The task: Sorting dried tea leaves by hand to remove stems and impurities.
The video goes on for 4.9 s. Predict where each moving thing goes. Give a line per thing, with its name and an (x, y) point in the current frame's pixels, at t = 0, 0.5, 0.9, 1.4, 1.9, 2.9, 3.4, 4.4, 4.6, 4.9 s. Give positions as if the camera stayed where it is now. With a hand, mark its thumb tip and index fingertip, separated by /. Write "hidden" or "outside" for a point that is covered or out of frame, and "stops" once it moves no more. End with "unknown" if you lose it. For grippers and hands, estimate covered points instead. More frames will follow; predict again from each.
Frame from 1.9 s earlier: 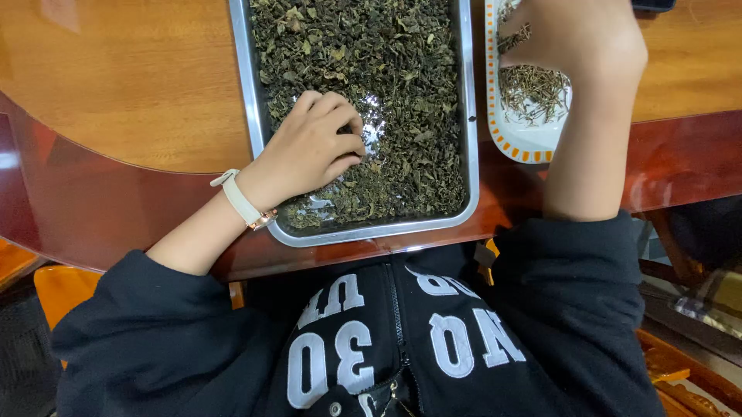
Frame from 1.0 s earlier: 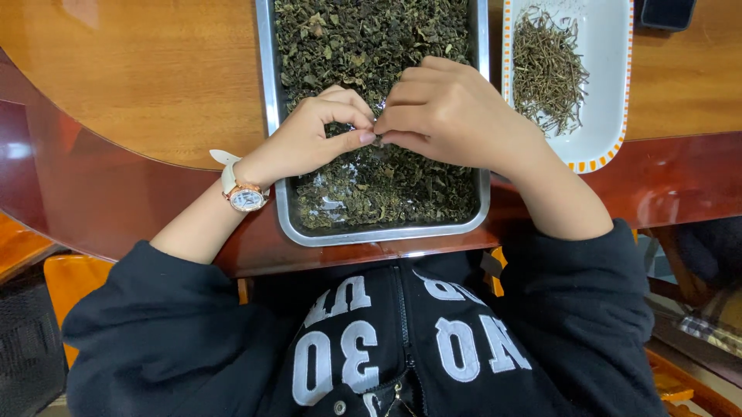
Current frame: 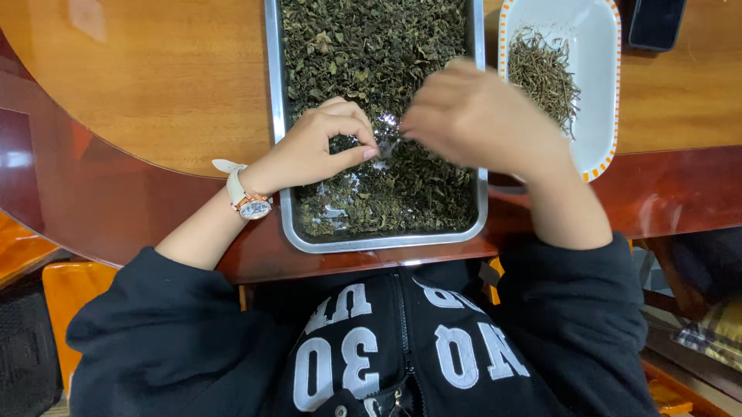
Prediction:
left hand: (376, 153)/(373, 156) (366, 141)/(353, 137) (359, 133)/(348, 131) (359, 130)/(346, 125) (357, 126)/(343, 123) (359, 142)/(348, 133) (359, 145)/(349, 140) (352, 176)/(357, 147) (351, 155)/(344, 140) (339, 125)/(333, 120)
right hand: (408, 122)/(421, 128) (484, 99)/(481, 60) (420, 94)/(420, 103) (420, 105)/(414, 107) (418, 105)/(406, 110) (429, 84)/(430, 95) (429, 92)/(437, 101) (504, 133)/(484, 101) (465, 165)/(433, 104) (431, 153)/(396, 113)

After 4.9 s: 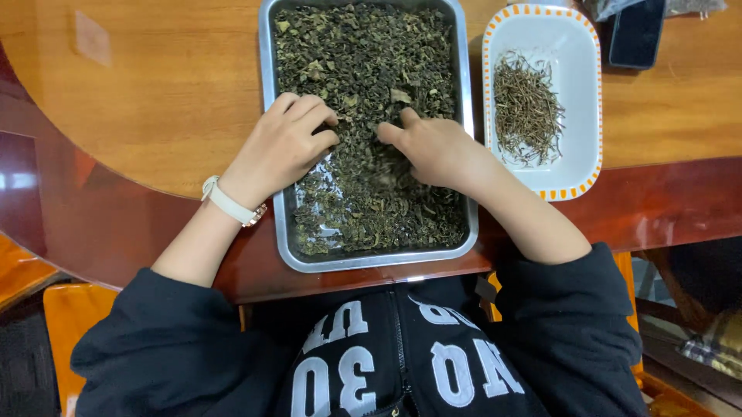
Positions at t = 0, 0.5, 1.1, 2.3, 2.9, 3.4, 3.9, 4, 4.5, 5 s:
left hand: (332, 147)/(325, 143) (369, 214)/(380, 194) (346, 146)/(347, 152) (346, 142)/(351, 143) (349, 150)/(342, 146) (349, 147)/(343, 146) (348, 147)/(342, 145) (350, 147)/(342, 146) (353, 152)/(350, 146) (359, 143)/(360, 139)
right hand: (421, 171)/(386, 134) (406, 142)/(388, 109) (439, 152)/(438, 155) (383, 154)/(387, 154) (391, 150)/(393, 147) (401, 154)/(397, 151) (400, 146)/(399, 143) (404, 139)/(406, 139) (373, 159)/(370, 157) (375, 156)/(369, 157)

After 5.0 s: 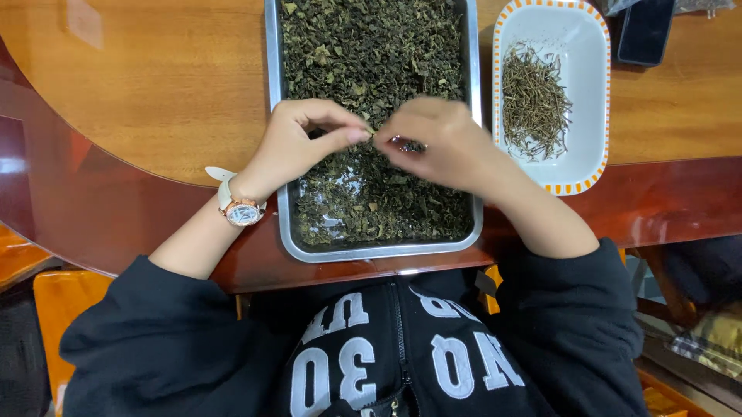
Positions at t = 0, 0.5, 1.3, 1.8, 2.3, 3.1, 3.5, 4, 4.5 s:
left hand: (367, 129)/(368, 125) (362, 201)/(383, 198) (338, 121)/(345, 123) (335, 153)/(339, 132) (349, 181)/(348, 164) (351, 138)/(349, 140) (350, 146)/(346, 148) (367, 195)/(369, 189) (372, 185)/(369, 176)
right hand: (382, 144)/(378, 144) (509, 114)/(520, 100) (377, 178)/(364, 145) (401, 140)/(391, 135) (419, 214)/(376, 172) (404, 134)/(392, 125) (387, 188)/(383, 187) (395, 175)/(402, 180) (394, 155)/(398, 161)

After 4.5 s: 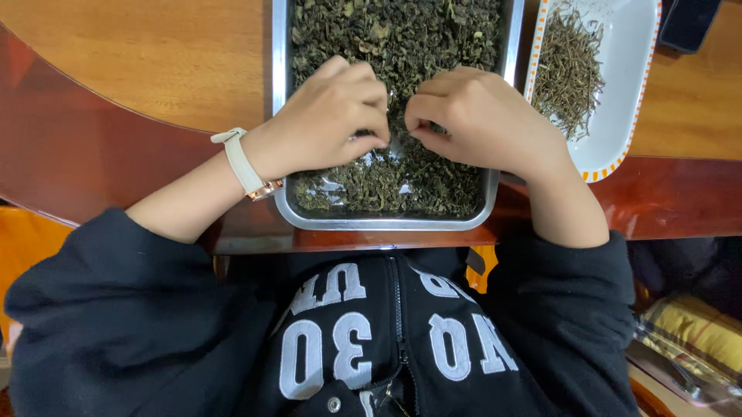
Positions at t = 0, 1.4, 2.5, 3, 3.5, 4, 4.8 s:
left hand: (386, 152)/(384, 141) (372, 151)/(369, 153) (369, 164)/(373, 156) (380, 147)/(369, 143) (372, 159)/(367, 153) (380, 138)/(371, 135) (385, 104)/(372, 100)
right hand: (419, 121)/(424, 128) (539, 88)/(589, 78) (416, 127)/(420, 129) (440, 104)/(425, 105) (397, 133)/(397, 120) (414, 125)/(406, 122) (390, 113)/(393, 107)

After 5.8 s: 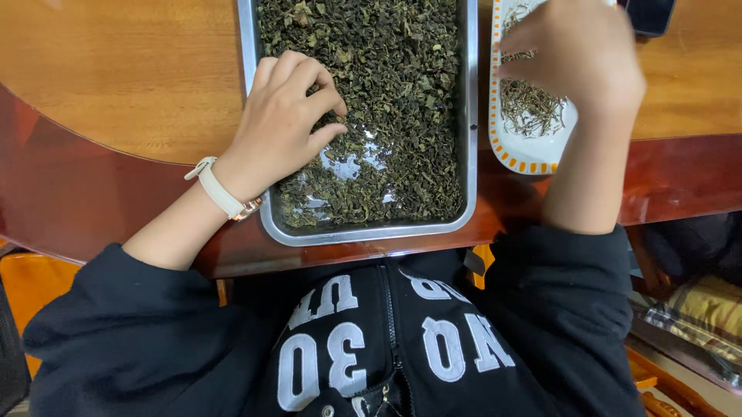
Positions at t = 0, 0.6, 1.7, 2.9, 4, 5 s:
left hand: (347, 130)/(336, 113) (342, 148)/(335, 116) (351, 74)/(344, 52) (327, 162)/(353, 156) (321, 177)/(316, 167) (326, 130)/(310, 133)
right hand: (504, 69)/(504, 47) (391, 160)/(363, 91) (386, 89)/(363, 36) (391, 190)/(378, 164) (394, 134)/(394, 131) (388, 130)/(384, 133)

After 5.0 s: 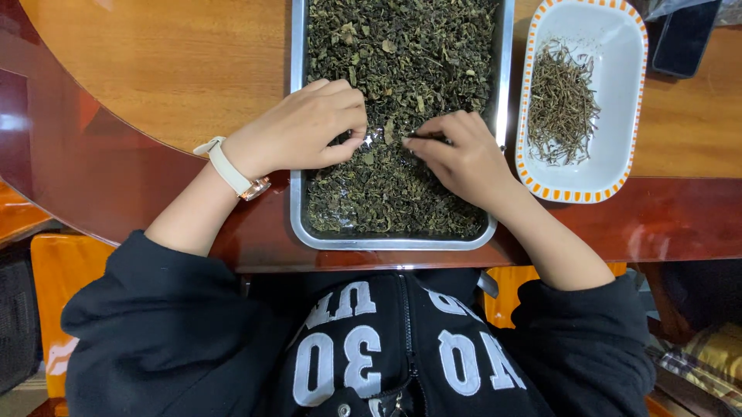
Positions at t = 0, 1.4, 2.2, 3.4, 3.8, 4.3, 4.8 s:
thin tea stem: (405, 140) (397, 156) (406, 165) hidden hidden hidden hidden
left hand: (361, 141)/(345, 142) (391, 148)/(388, 160) (397, 164)/(395, 172) (372, 179)/(374, 149) (369, 172)/(372, 145) stops
right hand: (419, 146)/(415, 149) (401, 161)/(403, 160) (409, 158)/(414, 167) (432, 138)/(444, 129) (452, 68)/(457, 44) (434, 67)/(437, 57) (463, 58)/(467, 55)

